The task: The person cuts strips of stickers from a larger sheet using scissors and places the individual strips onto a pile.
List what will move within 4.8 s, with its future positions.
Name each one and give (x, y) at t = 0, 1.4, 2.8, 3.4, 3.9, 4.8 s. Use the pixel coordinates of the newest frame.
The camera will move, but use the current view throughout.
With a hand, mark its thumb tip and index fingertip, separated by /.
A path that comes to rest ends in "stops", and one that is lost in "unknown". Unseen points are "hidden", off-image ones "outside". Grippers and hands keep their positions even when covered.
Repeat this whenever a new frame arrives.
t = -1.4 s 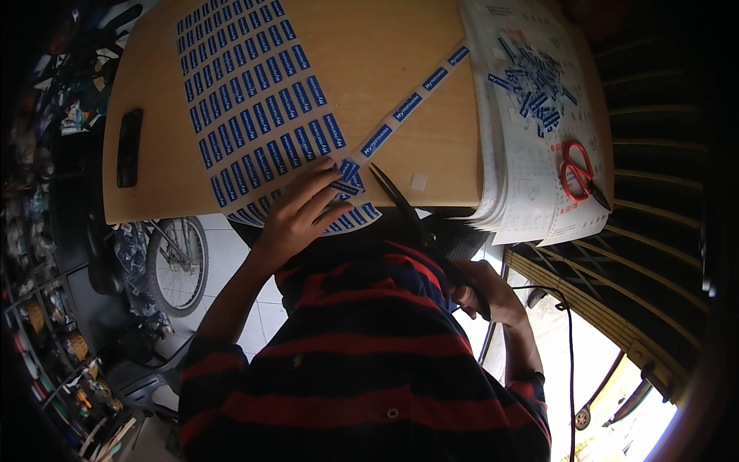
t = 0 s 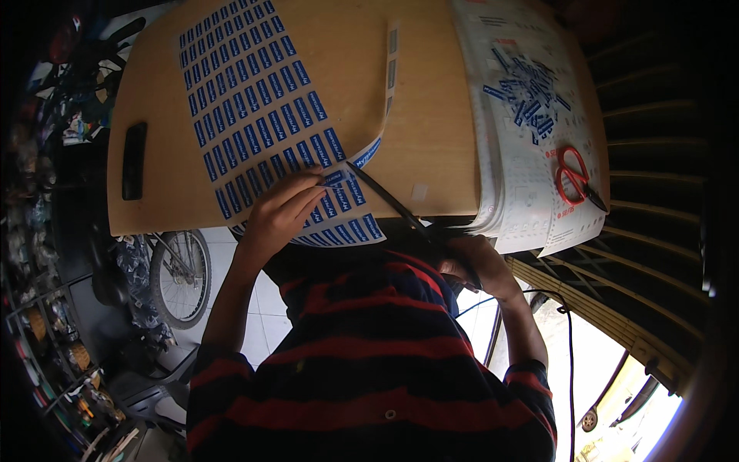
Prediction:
large black scissors: (420, 229) (320, 88) (375, 83) (359, 95) (454, 140) (408, 232)
short strip of blue stickers: (387, 106) (387, 117) (424, 110) (392, 148) (411, 139) (430, 151)
left hand: (314, 196)/(317, 187) (320, 153)/(323, 139) (319, 160)/(320, 153) (329, 168)/(324, 153) (351, 137)/(356, 136) (365, 180)/(369, 186)
right hand: (436, 269)/(454, 268) (357, 146)/(361, 133) (393, 156)/(405, 143) (386, 163)/(400, 150) (435, 240)/(457, 198) (428, 297)/(428, 281)

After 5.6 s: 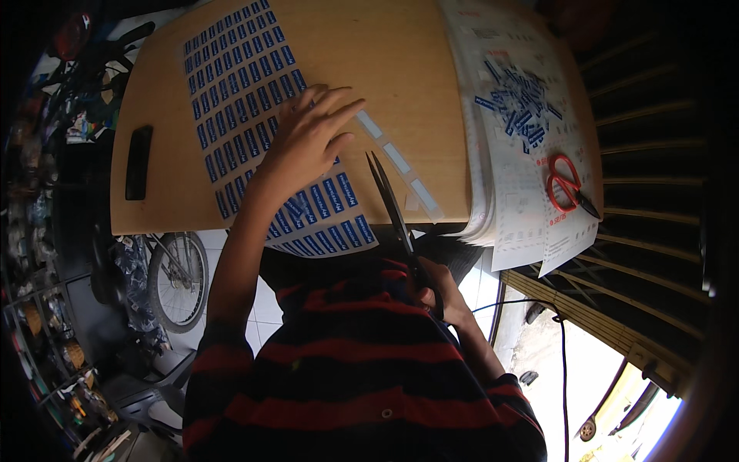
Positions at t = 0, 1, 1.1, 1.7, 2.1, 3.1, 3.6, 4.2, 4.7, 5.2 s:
large black scissors: (403, 233) (407, 245) (402, 248) (401, 240) (396, 243) (425, 246) (410, 241) (421, 239) (409, 245) (407, 245)
short strip of blue stickers: (395, 159) (375, 139) (387, 148) (402, 170) (407, 159) (411, 176) (397, 177) (405, 173) stops
small bunch of cut blue stickers: (301, 164) (301, 164) (301, 164) (301, 164) (301, 164) (301, 164) (301, 164) (300, 178) (297, 185) (300, 191)
left hand: (349, 132)/(358, 106) (348, 157)/(340, 165) (353, 158)/(344, 168) (364, 178)/(360, 179) (323, 159)/(314, 162) (371, 190)/(387, 177) (355, 190)/(371, 180) (304, 223)/(315, 170) (304, 208)/(314, 168) (292, 201)/(302, 171)
right hand: (420, 295)/(416, 287) (435, 301)/(414, 297) (434, 303)/(410, 296) (427, 297)/(412, 295) (408, 299)/(404, 293) (451, 303)/(436, 305) (428, 295)/(425, 295) (433, 300)/(433, 291) (421, 303)/(423, 292) (417, 304)/(421, 290)

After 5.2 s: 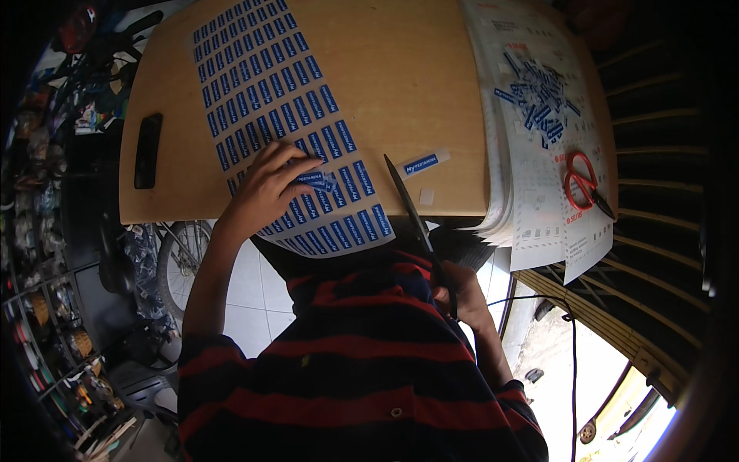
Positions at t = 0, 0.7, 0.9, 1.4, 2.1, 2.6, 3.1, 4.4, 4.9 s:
large black scissors: (423, 237) (429, 238) (426, 238) (429, 236) (480, 233) (496, 255) (472, 255) (412, 246) (418, 257)
sheet of blue stickers: (275, 119) (275, 119) (275, 119) (275, 119) (275, 119) (275, 119) (275, 119) (292, 114) (285, 118)
small bunch of cut blue stickers: (315, 180) (309, 181) (307, 185) (310, 182) (410, 156) (553, 95) hidden hidden hidden
left hand: (306, 190)/(317, 160) (306, 186)/(305, 173) (303, 190)/(303, 180) (309, 192)/(312, 169) (403, 165)/(417, 156) (540, 109)/(550, 94) (440, 121)/(441, 92) (381, 216)/(376, 194) (382, 214)/(386, 202)
right hand: (431, 297)/(435, 283) (438, 296)/(436, 283) (434, 297)/(425, 275) (432, 295)/(431, 280) (479, 288)/(472, 283) (489, 306)/(477, 300) (477, 319)/(461, 303) (425, 318)/(431, 321) (420, 311)/(434, 322)

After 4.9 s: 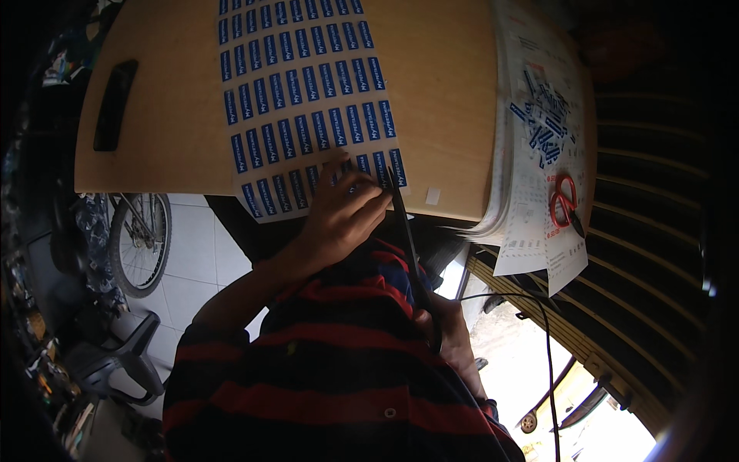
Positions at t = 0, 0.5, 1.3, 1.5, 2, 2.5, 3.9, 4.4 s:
large black scissors: (411, 254) (412, 236) (415, 236) (412, 229) (406, 209) (408, 201) (393, 129) (383, 96)
sheet of blue stickers: (303, 85) (303, 85) (299, 89) (300, 89) (298, 87) (295, 86) (286, 84) (281, 78)
left hand: (378, 206)/(389, 195) (382, 198)/(390, 187) (386, 197)/(394, 189) (386, 198)/(394, 190) (385, 195)/(392, 188) (380, 139)/(356, 88) (386, 143)/(358, 91) (386, 142)/(360, 92)
right hand: (416, 311)/(419, 319) (418, 296)/(418, 307) (419, 287)/(417, 287) (415, 278)/(410, 275) (406, 255)/(409, 266) (413, 241)/(413, 260) (408, 158)/(416, 197) (397, 120)/(413, 170)

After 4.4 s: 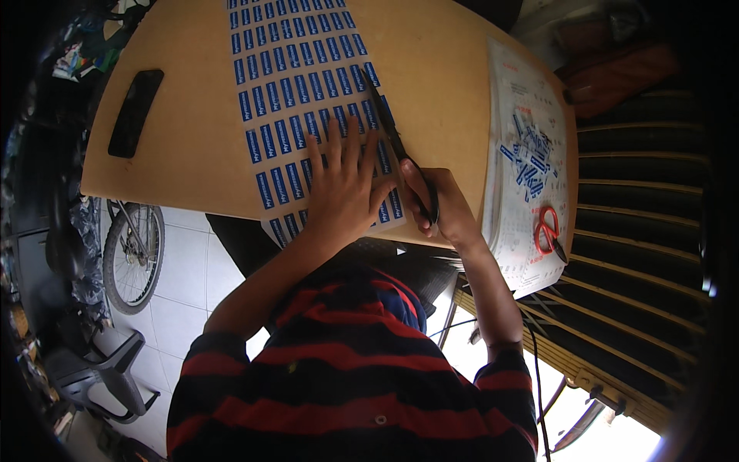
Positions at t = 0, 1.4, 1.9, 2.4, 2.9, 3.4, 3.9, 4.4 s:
large black scissors: (395, 139) (374, 86) (367, 64) (376, 89) (378, 110) (374, 90) (365, 69) (362, 48)
sheet of blue stickers: (314, 115) (309, 82) (305, 81) (307, 97) (308, 110) (307, 110) (305, 107) (305, 103)
left hand: (393, 179)/(372, 133) (390, 184)/(372, 136) (389, 186)/(372, 136) (389, 231)/(376, 181) (358, 81)/(340, 50) (360, 84)/(344, 52) stops
right hand: (407, 161)/(417, 205) (380, 92)/(387, 140) (369, 64)/(380, 112) (382, 94)/(393, 148) (383, 121)/(398, 172) (377, 99)/(388, 147) (370, 72)/(382, 118) (366, 47)/(373, 91)

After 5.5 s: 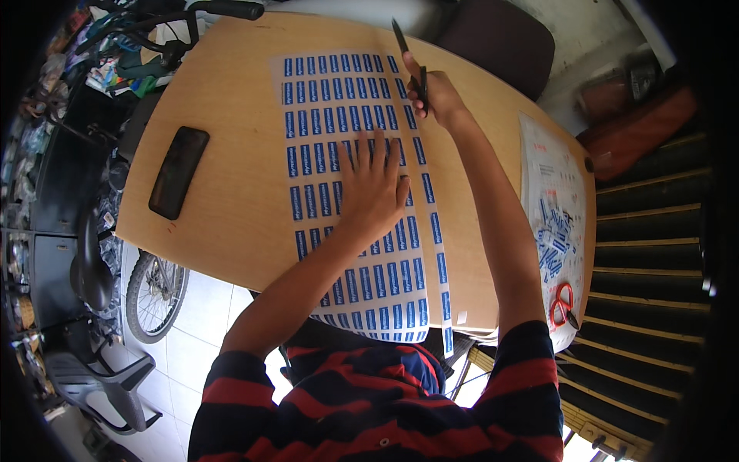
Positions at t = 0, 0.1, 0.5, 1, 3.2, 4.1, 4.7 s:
large black scissors: (410, 64) (427, 65) (511, 268) (490, 348) (408, 332) (429, 343) (410, 335)
sheet of blue stickers: (350, 187) (356, 191) (391, 249) stops
long strip of blue stickers: (427, 185) (427, 185) (430, 208) (443, 200) (421, 218) (417, 206) (420, 217)
left hand: (406, 178)/(392, 143) (408, 177)/(394, 140) (433, 225)/(435, 190) (445, 244)/(457, 213) (350, 317)/(360, 314) (383, 297)/(378, 294) (371, 310)/(365, 307)
right hand: (404, 53)/(412, 91) (427, 61)/(427, 100) (534, 306)/(494, 300) (504, 394)/(473, 379) (433, 370)/(442, 359) (463, 392)/(438, 377) (436, 382)/(430, 367)

